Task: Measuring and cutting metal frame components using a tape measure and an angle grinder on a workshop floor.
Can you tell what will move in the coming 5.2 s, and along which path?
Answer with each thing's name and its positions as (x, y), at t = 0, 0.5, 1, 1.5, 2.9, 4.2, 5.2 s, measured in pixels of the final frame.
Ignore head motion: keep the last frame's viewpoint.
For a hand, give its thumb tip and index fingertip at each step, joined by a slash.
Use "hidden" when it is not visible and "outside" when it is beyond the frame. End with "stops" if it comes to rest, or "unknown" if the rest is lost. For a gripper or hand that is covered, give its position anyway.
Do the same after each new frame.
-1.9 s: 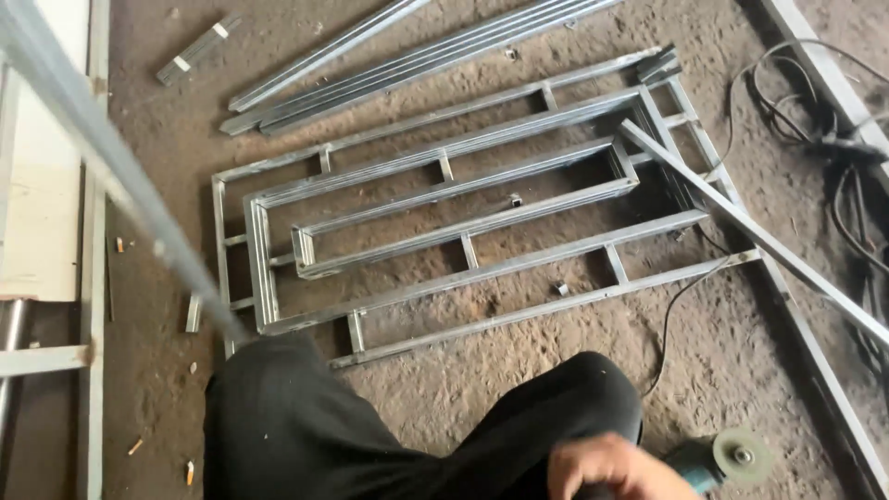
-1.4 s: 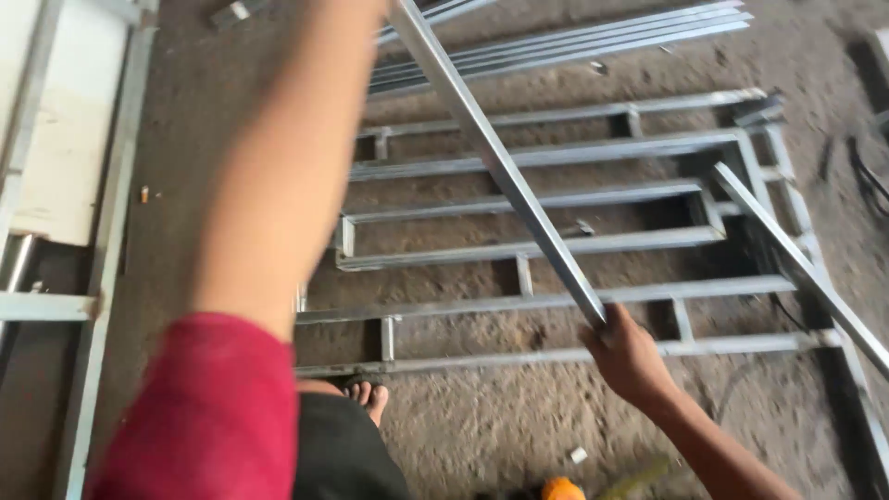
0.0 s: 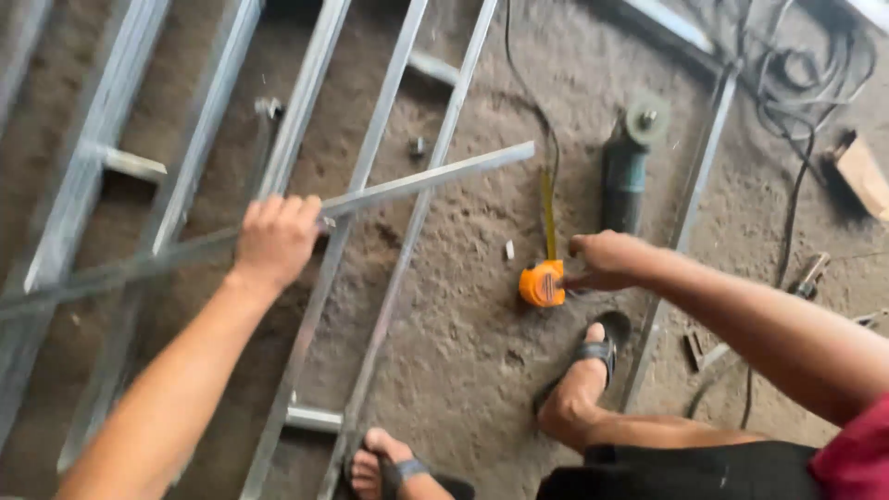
long square metal tube: (250, 231) (104, 238) (104, 238) (104, 238) (156, 248) (266, 205) (238, 222)
orange tape measure: (543, 283) (568, 247) (430, 242) (413, 248) (425, 233) (551, 160) (554, 165)
left hand: (316, 226)/(314, 203) (385, 261)/(376, 248) (255, 248)/(277, 299) outside (180, 275)/(134, 224) (280, 230)/(275, 201) (490, 268)/(488, 260)
right hand: (562, 287)/(576, 259) (558, 288)/(560, 215) (432, 251)/(376, 211) (510, 166)/(492, 165) (374, 231)/(407, 227) (521, 143)/(505, 137) (521, 147)/(530, 143)

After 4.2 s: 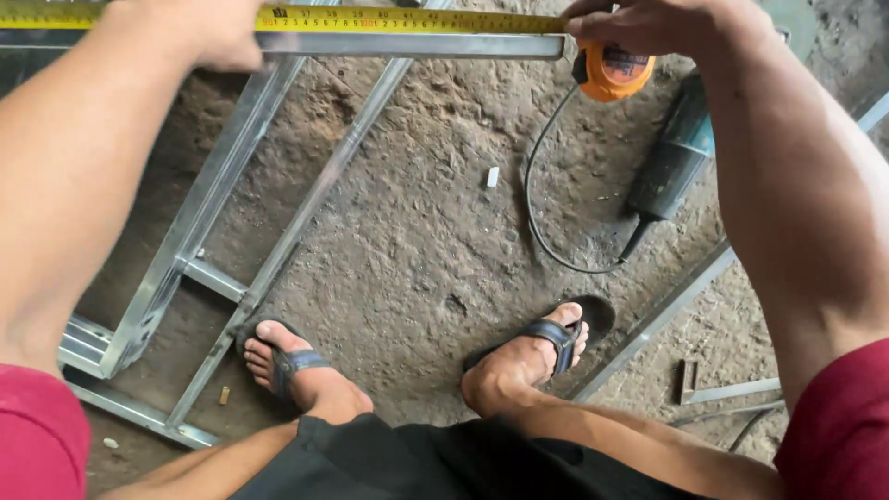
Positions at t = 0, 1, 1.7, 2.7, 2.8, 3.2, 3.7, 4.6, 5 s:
long square metal tube: (285, 44) (258, 57) (272, 65) (291, 70) (294, 72) (301, 71) (305, 70) (314, 74) (315, 75)
orange tape measure: (614, 65) (619, 77) (625, 74) (627, 85) (629, 86) (633, 80) (636, 86) (632, 93) (631, 93)
small white chalk piece: (493, 176) hidden (505, 95) (514, 51) (512, 50) (525, 47) stops
left hand: (265, 66)/(267, 28) (498, 185)/(499, 175) (505, 98)/(513, 83) (512, 52)/(516, 42) (510, 50)/(513, 39) (524, 49)/(521, 38) (525, 48)/(526, 43) stops
right hand: (583, 29)/(567, 18) (584, 39)/(600, 37) (584, 38)/(573, 36) (595, 38)/(581, 44) (592, 41)/(583, 40) (599, 38)/(588, 46) (604, 45)/(596, 56) (599, 48)/(603, 46) (597, 47)/(601, 47)

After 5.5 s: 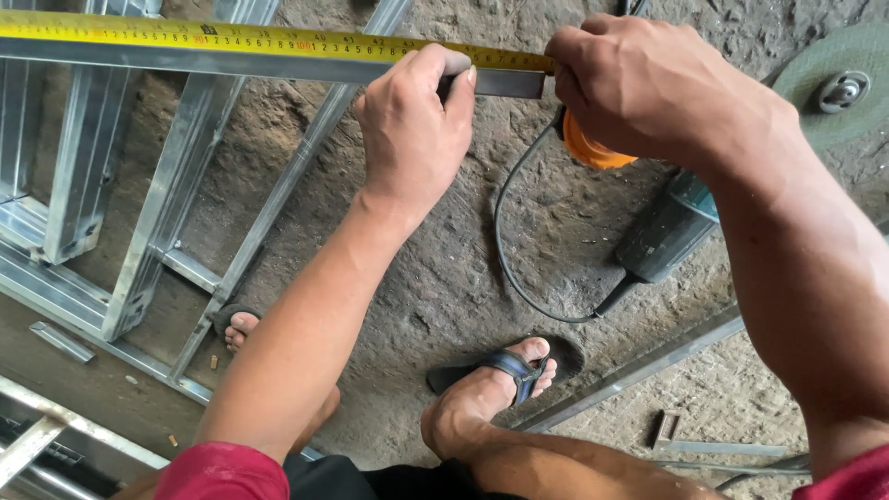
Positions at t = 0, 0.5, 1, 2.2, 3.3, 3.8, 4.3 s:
long square metal tube: (250, 65) (245, 68) (245, 68) (235, 71) outside stops
orange tape measure: (600, 140) (598, 143) (597, 144) (593, 145) (638, 284) (556, 315) (587, 348)
small white chalk piece: (471, 71) (469, 72) (469, 73) hidden (308, 321) stops
left hand: (466, 71)/(466, 74) (463, 71)/(463, 74) (461, 70)/(464, 75) (426, 191)/(437, 187) (229, 178)/(200, 167) (162, 228)/(127, 219) (134, 254)/(81, 260)
right hand: (565, 71)/(573, 66) (564, 78)/(572, 74) (562, 81)/(569, 74) (552, 75)/(560, 76) (611, 241)/(624, 258) unknown

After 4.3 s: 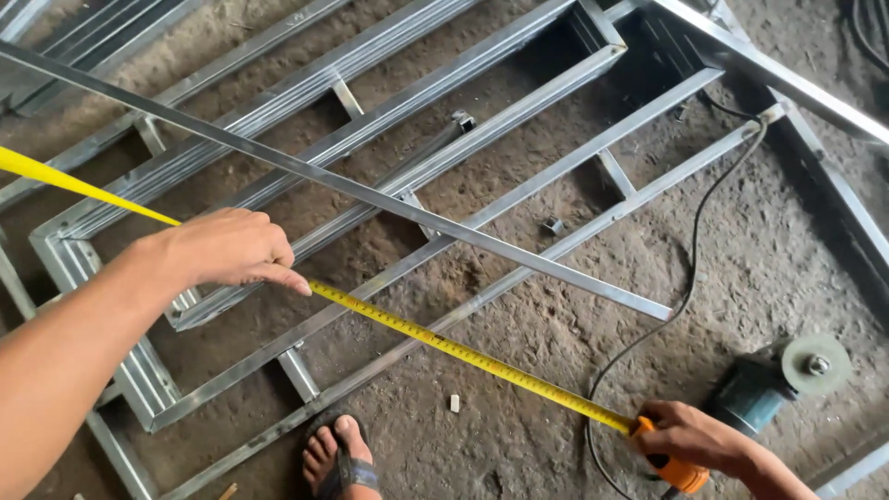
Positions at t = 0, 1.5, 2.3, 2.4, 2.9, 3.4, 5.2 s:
long square metal tube: (299, 168) (299, 168) (299, 168) (299, 168) (455, 209) (334, 178) (354, 184)
orange tape measure: (672, 456) (457, 267) (395, 1) hidden hidden hidden hidden
left hand: (304, 294)/(250, 284) (491, 277)/(475, 272) (389, 13)/outside (452, 32)/(476, 26) (541, 270)/(558, 245) (530, 244)/(529, 243) (217, 156)/(210, 148)
right hand: (641, 443)/(642, 448) (475, 308)/(475, 321) (535, 448)/(528, 437) (524, 453)/(519, 439) (462, 401)/(452, 396) (481, 405)/(475, 400) (586, 387)/(588, 384)

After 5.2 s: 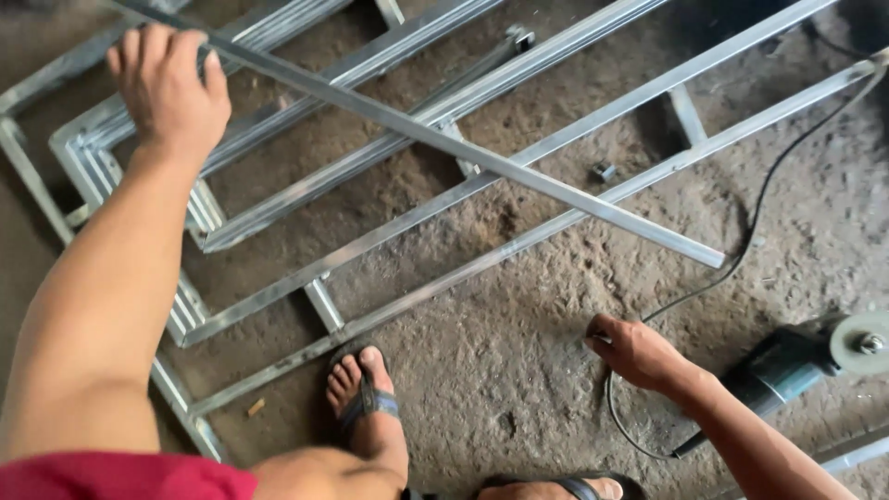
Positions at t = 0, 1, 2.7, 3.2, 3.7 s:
long square metal tube: (368, 108) (464, 136) hidden (540, 147) (540, 147)
teal angle grinder: (781, 375) (781, 375) (778, 315) (797, 341) (743, 342)
left hand: (213, 60)/(205, 48) (422, 88)/(433, 81) unknown
right hand: (592, 346)/(595, 343) (807, 499)/(781, 478) (742, 314)/(770, 358) (776, 328)/(803, 390) (727, 351)/(730, 345)

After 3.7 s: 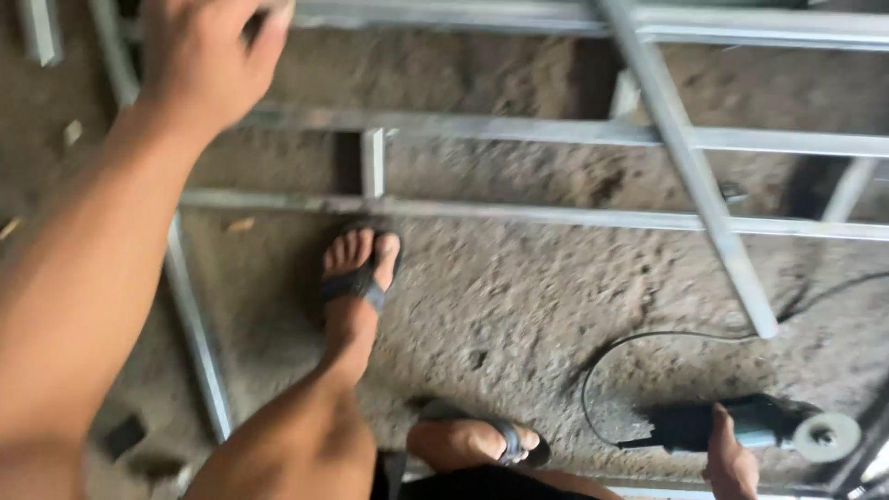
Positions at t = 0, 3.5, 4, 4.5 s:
teal angle grinder: (743, 425) hidden hidden (700, 445)
left hand: (284, 11)/(279, 8) outside outside outside

